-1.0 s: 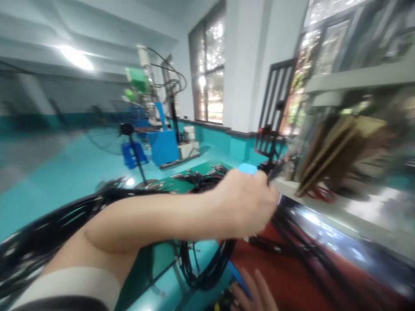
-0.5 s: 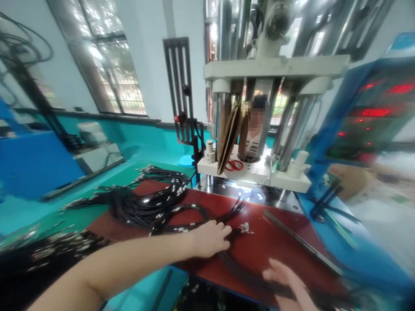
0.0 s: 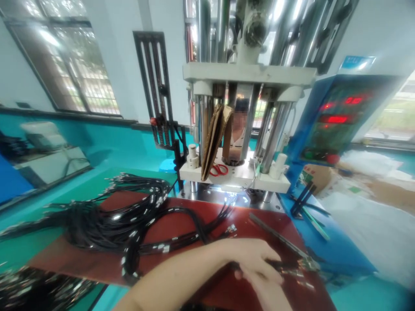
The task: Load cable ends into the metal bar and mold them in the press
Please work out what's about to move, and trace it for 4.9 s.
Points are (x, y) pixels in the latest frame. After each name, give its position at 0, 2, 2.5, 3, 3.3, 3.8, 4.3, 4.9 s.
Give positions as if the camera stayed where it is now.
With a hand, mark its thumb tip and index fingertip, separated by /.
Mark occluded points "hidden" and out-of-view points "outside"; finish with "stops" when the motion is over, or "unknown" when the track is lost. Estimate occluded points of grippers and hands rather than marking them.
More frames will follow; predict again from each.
bunch of black cables with metal ends: (237, 270) (245, 213) (275, 241) (261, 252) (262, 254) (268, 262) (261, 249) (264, 255)
long metal bar with pins: (282, 239) (282, 239) (282, 239) (280, 239) (281, 249) (282, 245) (286, 242) (279, 242)
left hand: (285, 286)/(277, 282) (265, 213)/(261, 220) (287, 250)/(288, 253) (277, 253)/(275, 248) (278, 258)/(276, 256) (284, 272)/(280, 273) (275, 249)/(276, 250) (281, 265)/(275, 266)

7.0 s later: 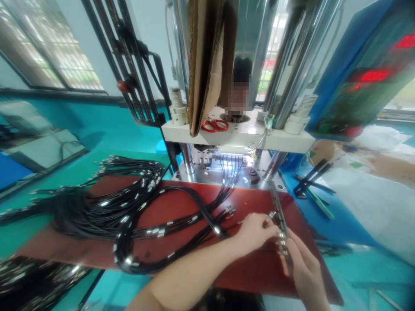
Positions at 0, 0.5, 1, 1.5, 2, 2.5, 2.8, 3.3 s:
bunch of black cables with metal ends: (261, 229) (260, 229) (258, 235) (255, 235) (255, 233) (249, 236) stops
left hand: (276, 228)/(272, 234) (273, 223)/(269, 230) (270, 220)/(269, 228) (266, 217)/(263, 227) (268, 210)/(261, 217) (271, 217)/(260, 223) (267, 214)/(263, 222) (263, 204)/(256, 211)

